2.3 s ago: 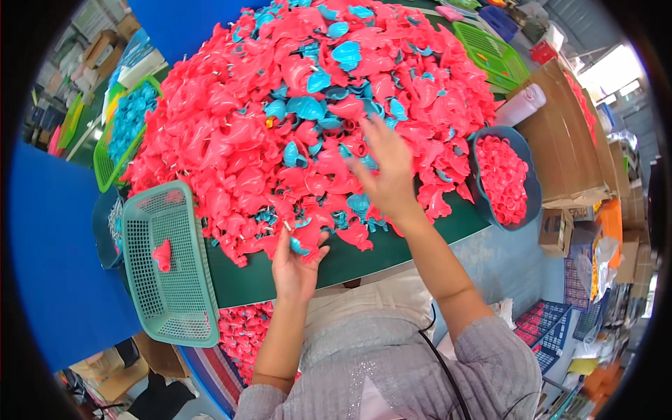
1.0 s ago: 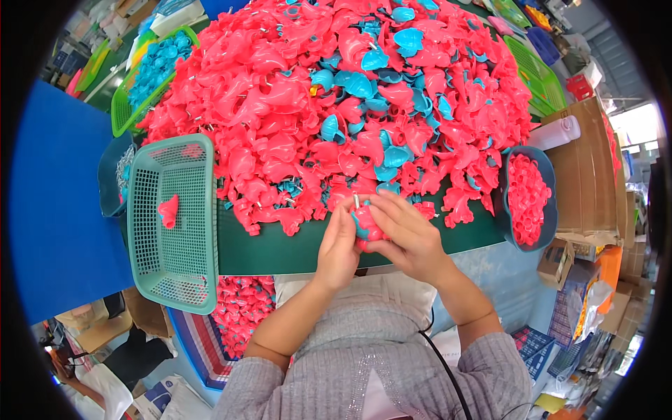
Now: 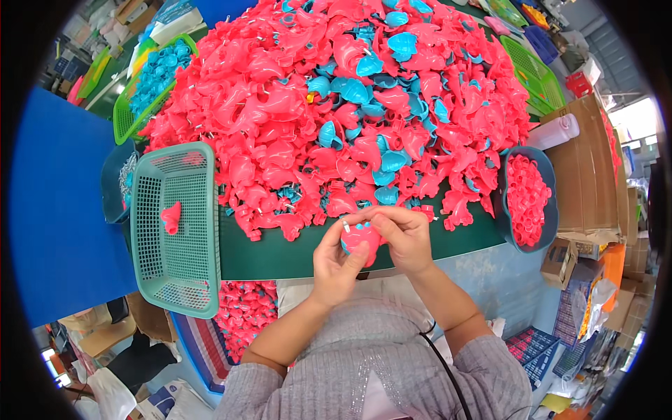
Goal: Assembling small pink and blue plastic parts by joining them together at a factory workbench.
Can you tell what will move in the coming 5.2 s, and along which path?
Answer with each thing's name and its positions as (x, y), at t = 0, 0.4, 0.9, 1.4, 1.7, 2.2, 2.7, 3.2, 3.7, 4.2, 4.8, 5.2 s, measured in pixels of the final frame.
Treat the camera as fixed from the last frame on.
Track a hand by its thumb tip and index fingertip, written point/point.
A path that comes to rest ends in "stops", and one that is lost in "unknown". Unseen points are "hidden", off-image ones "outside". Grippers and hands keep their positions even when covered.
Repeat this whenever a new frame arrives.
pink toy body with blue trim: (360, 240) (332, 226) (320, 190) (325, 173) (332, 176) (327, 192) (260, 194) (196, 277) stops
pink toy shell with white pin: hidden hidden hidden hidden hidden hidden hidden hidden (338, 208) (316, 262) (299, 252) (294, 248)
left hand: (368, 246)/(360, 217) (332, 228)/(325, 208) (291, 190)/(319, 179) (303, 179)/(319, 165) (306, 182)/(331, 169) (316, 206)/(326, 185) (249, 205)/(246, 187) (318, 202)/(330, 192) (321, 205)/(336, 191) (303, 251)/(315, 246) (291, 242)/(297, 234) (285, 243)/(288, 234)
right hand: (375, 219)/(362, 214) (342, 203)/(335, 199) (378, 131)/(376, 124) (382, 167)/(384, 150) (359, 206)/(370, 173) (359, 213)/(362, 187) (375, 195)/(372, 175) (363, 194)/(365, 176) (364, 222)/(363, 212) (336, 233)/(333, 225) (301, 222)/(294, 212) (306, 213)/(310, 203)

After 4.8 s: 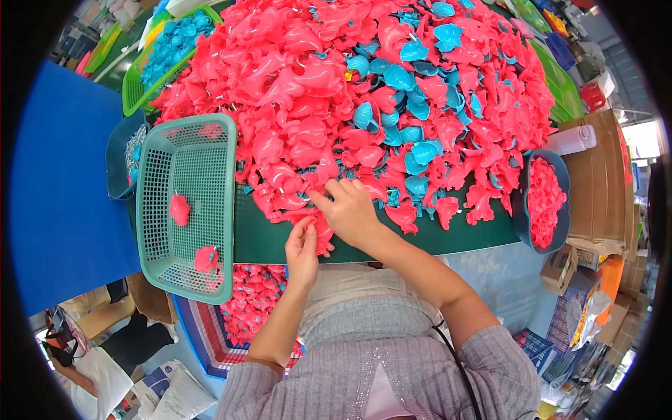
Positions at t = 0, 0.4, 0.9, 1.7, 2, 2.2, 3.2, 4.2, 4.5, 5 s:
pink toy shell with white pin: (319, 236) (314, 232) (346, 207) (337, 231) (345, 236) (360, 235) (375, 254) (374, 214) (371, 208) (372, 206)
blue ribbed belly piece: (417, 185) (417, 185) (417, 185) (417, 185) (417, 185) (417, 185) (417, 185) (404, 166) (382, 218) (372, 217)
left hand: (312, 225)/(318, 217) (305, 226)/(308, 217) (345, 208)/(340, 196) (337, 224)/(338, 217) (342, 227)/(347, 224) (358, 223)/(364, 221) (374, 242)/(381, 238) (368, 203)/(375, 192) (372, 199)/(377, 192) (342, 200)/(373, 190)
right hand: (325, 204)/(319, 194) (331, 196)/(337, 185) (387, 181)/(399, 188) (364, 211)/(369, 203) (369, 217)/(374, 211) (371, 226)/(374, 217) (382, 246)/(379, 235) (409, 191)/(411, 183) (382, 239)/(385, 226) (376, 230)/(381, 225)

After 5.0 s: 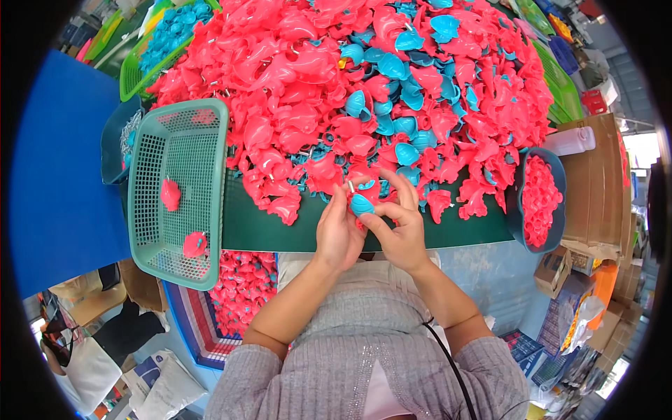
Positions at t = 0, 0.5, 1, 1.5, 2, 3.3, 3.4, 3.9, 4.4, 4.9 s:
pink toy shell with white pin: (362, 194) (370, 198) (370, 202) (325, 214) (351, 220) (366, 225) (367, 226) (370, 230) (321, 214) (324, 208)
blue ribbed belly piece: (361, 206) (365, 208) (361, 215) (315, 222) (341, 214) (357, 231) (358, 232) (352, 242) hidden hidden
pink toy half shell: hidden hidden hidden hidden (364, 218) (372, 227) (372, 227) (372, 234) (323, 216) (326, 211)
left hand: (332, 187)/(363, 178) (339, 190)/(369, 179) (343, 192)/(372, 184) (298, 207)/(320, 201) (323, 196)/(348, 191) (336, 211)/(365, 199) (337, 213)/(366, 201) (374, 245)/(367, 212) (311, 216)/(315, 197) (305, 208)/(321, 194)
right hand: (365, 219)/(370, 214) (368, 221)/(380, 223) (364, 231)/(374, 227) (365, 190)/(365, 177) (383, 217)/(376, 199) (369, 252)/(375, 215) (370, 252)/(375, 215) (383, 228)/(375, 199) (369, 161)/(370, 153) (592, 111)/(595, 109)

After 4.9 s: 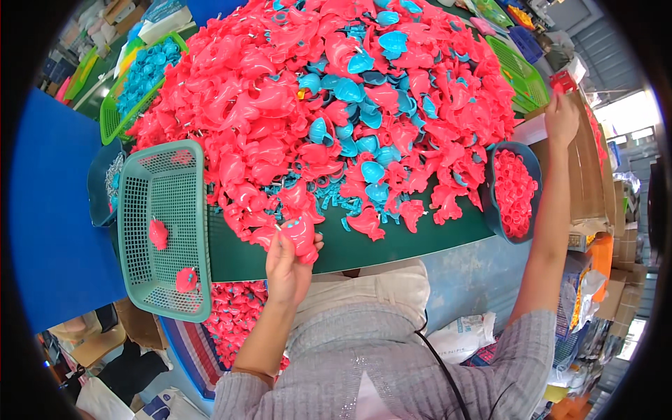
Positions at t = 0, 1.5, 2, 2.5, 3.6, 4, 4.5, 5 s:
pink toy shell with white pin: (299, 235) (283, 209) (305, 202) (291, 216) (187, 257) stops
pink toy half shell: (301, 237) (285, 209) (307, 203) (294, 218) (187, 257) stops
pink toy shell with white pin: hidden hidden hidden hidden (331, 217) (318, 228) (310, 240) (320, 244)
left hand: (281, 237)/(295, 222) (262, 216)/(269, 201) (277, 208)/(299, 187) (279, 228)/(275, 211) (319, 212)/(325, 204) (314, 238)/(314, 226) (310, 242)/(306, 233) (325, 242)/(321, 237)
right hand: (553, 93)/(556, 90) (327, 192)/(329, 190) (332, 231)/(338, 208) (314, 245)/(315, 223) (344, 231)/(338, 221) (345, 227)/(344, 220) (335, 222)/(341, 219) (331, 236)/(329, 230)

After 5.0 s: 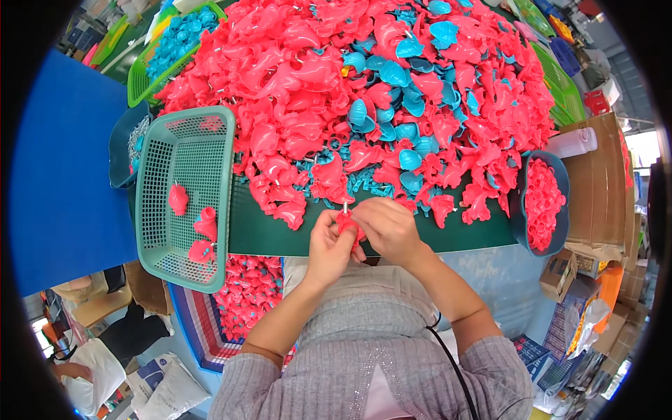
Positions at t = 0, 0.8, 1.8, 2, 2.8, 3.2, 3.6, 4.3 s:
pink toy shell with white pin: (348, 226) (356, 212) (376, 199) (375, 197) (370, 200) (360, 200) (349, 201) (357, 201)
blue ribbed belly piece: (410, 160) (410, 156) (368, 212) (369, 211) (361, 213) (348, 207) (336, 205) (345, 205)
left hand: (353, 224)/(348, 219) (357, 207)/(358, 197) (344, 193)/(371, 180) (345, 194)/(372, 180) (343, 198)/(374, 187) (326, 189)/(362, 186) (318, 187)/(353, 185) (328, 186)/(362, 185)
right hand: (360, 219)/(360, 212) (404, 172)/(409, 160) (380, 225)/(382, 220) (379, 224)/(381, 218) (371, 228)/(374, 220) (483, 144)/(492, 129) (460, 163)/(464, 143) (448, 156)/(448, 146)

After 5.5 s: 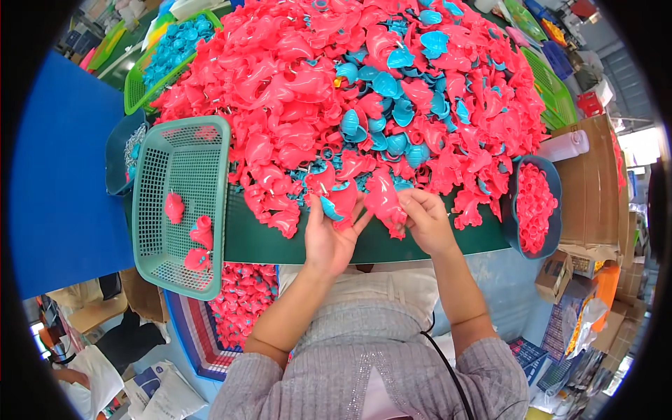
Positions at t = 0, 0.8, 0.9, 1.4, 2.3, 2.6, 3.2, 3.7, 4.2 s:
pink toy shell with white pin: (343, 203) (361, 204) (365, 214) (365, 219) (377, 221) (376, 228) (349, 201) (339, 182) (298, 198)
blue ribbed belly piece: (331, 209) (351, 215) (356, 219) (357, 225) (364, 233) (358, 237) hidden hidden hidden
pink toy half shell: (385, 203) (387, 225) (374, 221) (370, 219) (380, 224) (378, 231) (352, 204) (341, 183) (300, 199)
left hand: (312, 193)/(345, 183) (331, 196)/(357, 185) (336, 200)/(359, 187) (332, 211)/(352, 190) (375, 237)/(368, 199) (383, 243)/(370, 209) (343, 206)/(347, 188) (319, 181)/(341, 176) (287, 200)/(297, 192)
right hand: (401, 198)/(389, 202) (378, 238)/(390, 196) (366, 240)/(379, 195) (360, 246)/(363, 200) (391, 227)/(390, 183) (390, 228)/(381, 206) (355, 231)/(359, 197) (353, 213)/(359, 189) (361, 223)/(366, 203)

